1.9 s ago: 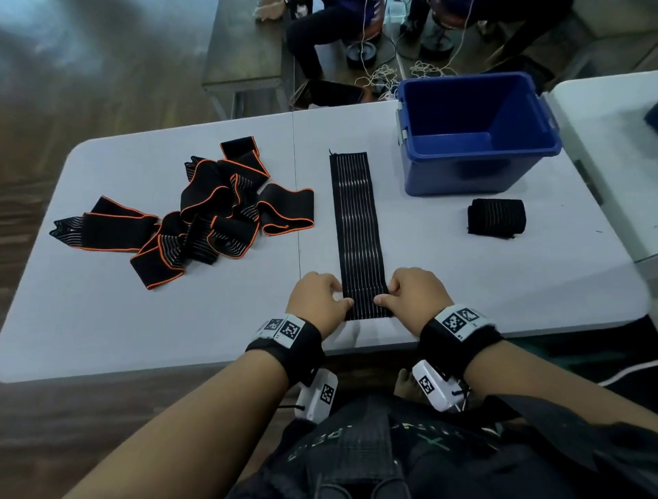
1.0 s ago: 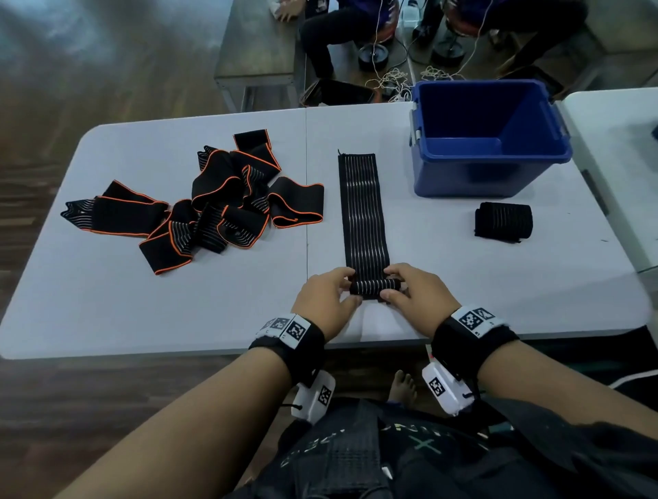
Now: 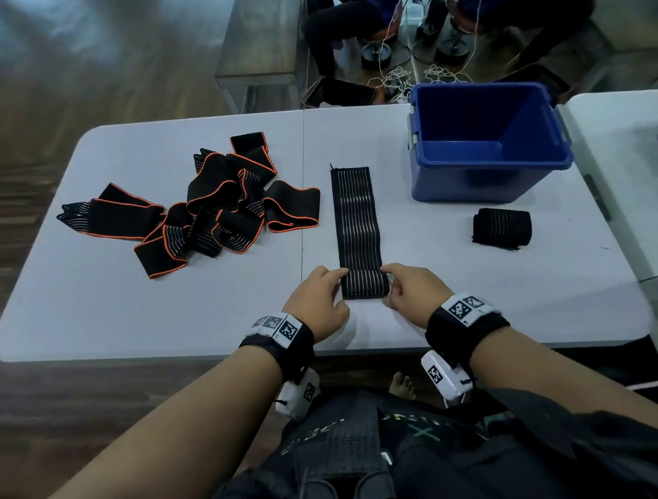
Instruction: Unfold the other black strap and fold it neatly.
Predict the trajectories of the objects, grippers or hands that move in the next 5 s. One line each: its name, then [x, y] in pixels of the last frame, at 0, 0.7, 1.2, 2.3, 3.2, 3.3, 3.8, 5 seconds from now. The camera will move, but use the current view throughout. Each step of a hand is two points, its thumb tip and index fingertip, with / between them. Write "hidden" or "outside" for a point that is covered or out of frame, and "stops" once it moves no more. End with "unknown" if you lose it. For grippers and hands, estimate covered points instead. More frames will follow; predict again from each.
black strap with white stripes: [359, 237] [357, 243] [354, 246] [349, 242] [350, 250] [350, 252] [347, 247] [428, 233]
left hand: [344, 297]/[347, 267] [341, 274]/[335, 299] [343, 278]/[341, 260] [334, 263]/[325, 251] [334, 256]/[328, 281] [335, 258]/[330, 282] [339, 266]/[330, 246] [410, 234]/[403, 235]
right hand: [386, 296]/[381, 268] [380, 275]/[396, 297] [376, 276]/[373, 262] [369, 259]/[371, 249] [362, 244]/[382, 264] [362, 242]/[381, 260] [360, 256]/[371, 224] [449, 247]/[454, 240]

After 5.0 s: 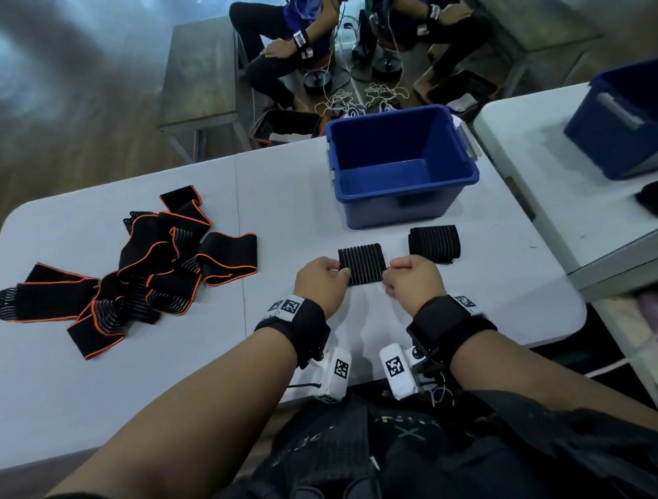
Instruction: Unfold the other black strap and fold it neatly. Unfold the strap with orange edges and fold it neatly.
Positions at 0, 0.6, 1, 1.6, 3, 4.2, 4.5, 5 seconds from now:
black strap with white stripes: [362, 263] [373, 249] stops
black strap with orange edges: [147, 247] [147, 247] [147, 247] [147, 247] [90, 189] [124, 111] [153, 134] [191, 113]
black strap with orange edges: [193, 268] [193, 268] [186, 270] [178, 282] [186, 290] stops
left hand: [345, 268]/[340, 268] [291, 262]/[290, 255] [160, 278]/[157, 267] [166, 327]/[168, 331] outside outside outside outside
right hand: [383, 275]/[387, 266] [370, 264]/[367, 267] [278, 278]/[277, 283] [179, 252]/[178, 252] [13, 121]/[17, 115] outside outside outside

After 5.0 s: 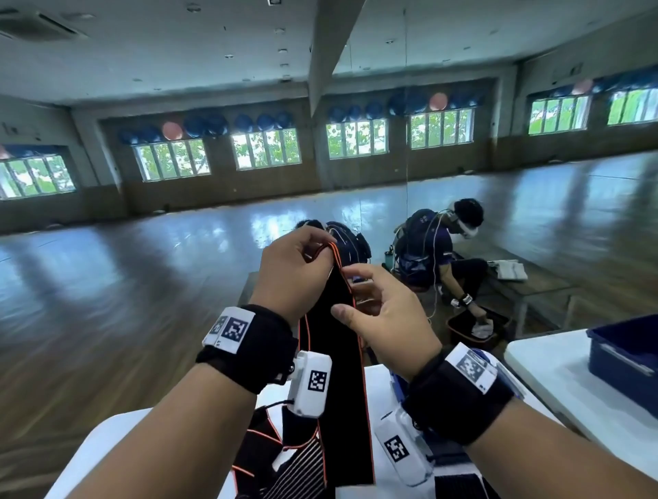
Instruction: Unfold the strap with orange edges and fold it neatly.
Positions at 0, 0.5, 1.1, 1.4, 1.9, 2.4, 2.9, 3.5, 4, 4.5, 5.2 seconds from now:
black strap with orange edges: [340, 370] [342, 364] [315, 351] [309, 340] [287, 324] [273, 313] [262, 308] [326, 342] [359, 375] [377, 488] outside
black strap with white stripes: [299, 473] [299, 473] [299, 473] [299, 473] [267, 476] [262, 484] outside stops
left hand: [327, 249]/[337, 245] [307, 306]/[292, 296] [304, 310]/[301, 274] [290, 298]/[284, 264] [262, 285]/[255, 252] [243, 280]/[236, 247] [239, 285]/[233, 253] [303, 297]/[292, 269] [341, 339]/[333, 310] [356, 424]/[359, 404] [344, 435]/[347, 424]
right hand: [339, 308]/[342, 273] [344, 283]/[351, 283] [327, 283]/[329, 273] [311, 331]/[320, 316] [304, 447]/[301, 426] [292, 433]/[298, 442] [342, 413]/[342, 400] [332, 333]/[346, 313] [354, 395]/[356, 375] outside outside

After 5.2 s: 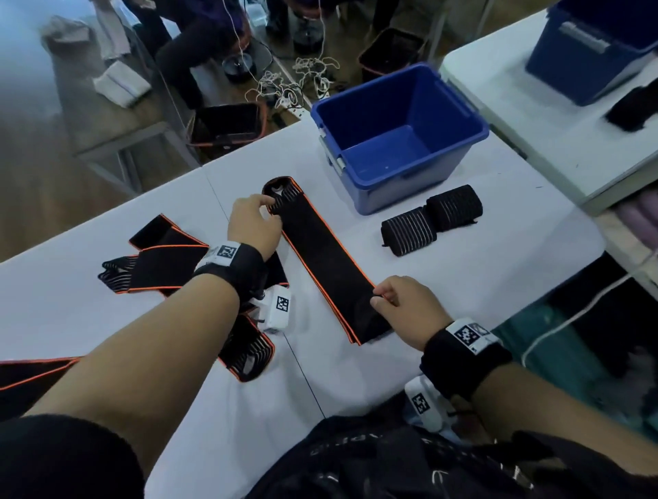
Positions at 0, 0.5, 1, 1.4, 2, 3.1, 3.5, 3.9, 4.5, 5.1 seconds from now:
black strap with orange edges: [324, 259] [325, 259] [326, 263] [327, 269] [332, 278] [329, 272] [329, 268] [336, 276] [333, 272] [339, 272]
left hand: [276, 216]/[276, 203] [332, 327]/[334, 324] [330, 344]/[340, 316] [336, 330]/[326, 325] [343, 334]/[338, 326] [338, 328]/[333, 327] [325, 309]/[325, 328] [332, 309]/[323, 318] [326, 320]/[325, 294] [330, 295]/[331, 314]
right hand: [375, 299]/[374, 295] [379, 289]/[379, 295] [398, 308]/[369, 299] [369, 314]/[392, 318] [375, 320]/[358, 303] [367, 311]/[355, 302] [351, 290]/[363, 299] [357, 293]/[367, 291] [361, 320]/[358, 291] [353, 284]/[368, 290]

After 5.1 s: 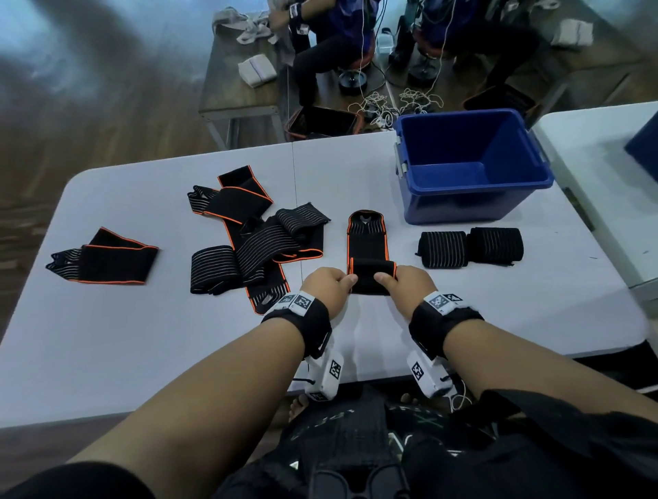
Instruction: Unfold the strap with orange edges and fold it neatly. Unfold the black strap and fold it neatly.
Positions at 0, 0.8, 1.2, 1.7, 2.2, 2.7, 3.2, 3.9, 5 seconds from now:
black strap with orange edges: [368, 255] [370, 259] [371, 264] [373, 278] [392, 252] [386, 249] stops
black strap with white stripes: [261, 246] [261, 246] [261, 246] [261, 246] [261, 246] [261, 246] [259, 247] [216, 258] [254, 266]
left hand: [354, 273]/[348, 291] [354, 276]/[352, 272] [370, 286]/[356, 263] [361, 271]/[342, 294] [374, 251]/[367, 256] [353, 252]/[350, 249] [235, 273]/[212, 247] [182, 272]/[195, 274] [255, 215]/[252, 230]
right hand: [377, 272]/[388, 285] [386, 272]/[390, 257] [382, 295]/[385, 259] [378, 265]/[400, 291] [410, 259]/[417, 251] [402, 230]/[405, 222] [310, 254]/[308, 252] [232, 283]/[237, 257] [281, 285]/[307, 276]

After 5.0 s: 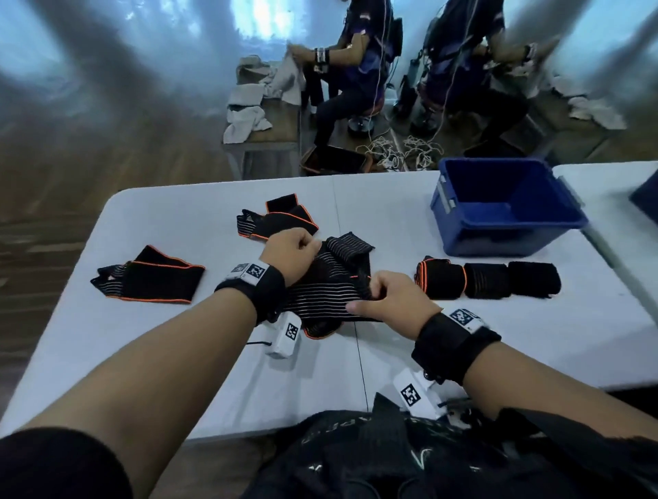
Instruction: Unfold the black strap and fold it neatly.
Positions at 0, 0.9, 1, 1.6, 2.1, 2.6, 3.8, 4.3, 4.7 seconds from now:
black strap with white stripes: [321, 288] [316, 322] [304, 326] [256, 221] [270, 89] [368, 97] [398, 129] [378, 228] [370, 285]
left hand: [318, 240]/[313, 253] [310, 268]/[308, 259] [293, 271]/[291, 261] [196, 105]/[209, 84] outside outside [365, 30]/outside [347, 114]/[357, 75] [345, 205]/[344, 189]
right hand: [350, 308]/[378, 298] [402, 322]/[389, 311] [388, 319]/[374, 308] [293, 147]/[269, 144] outside outside [398, 50]/[424, 23] [393, 322]/[374, 286] [400, 364]/[399, 341]

